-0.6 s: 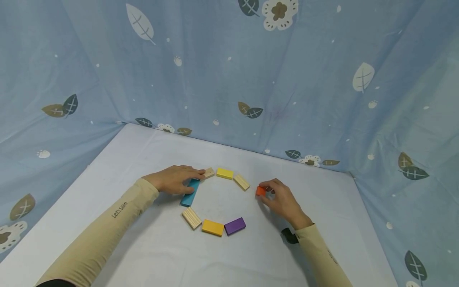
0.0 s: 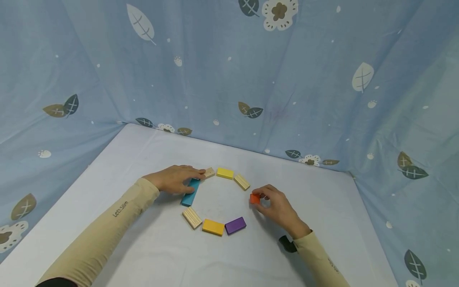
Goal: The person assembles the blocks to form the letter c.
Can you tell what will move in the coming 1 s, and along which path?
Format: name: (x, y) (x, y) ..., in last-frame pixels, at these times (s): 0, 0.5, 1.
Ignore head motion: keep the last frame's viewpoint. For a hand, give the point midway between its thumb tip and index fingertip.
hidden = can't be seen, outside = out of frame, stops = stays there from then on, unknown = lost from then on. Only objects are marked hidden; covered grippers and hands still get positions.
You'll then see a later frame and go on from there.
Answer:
small orange block: (255, 199) (250, 210) (248, 212)
right hand: (253, 203) (248, 213) (245, 216)

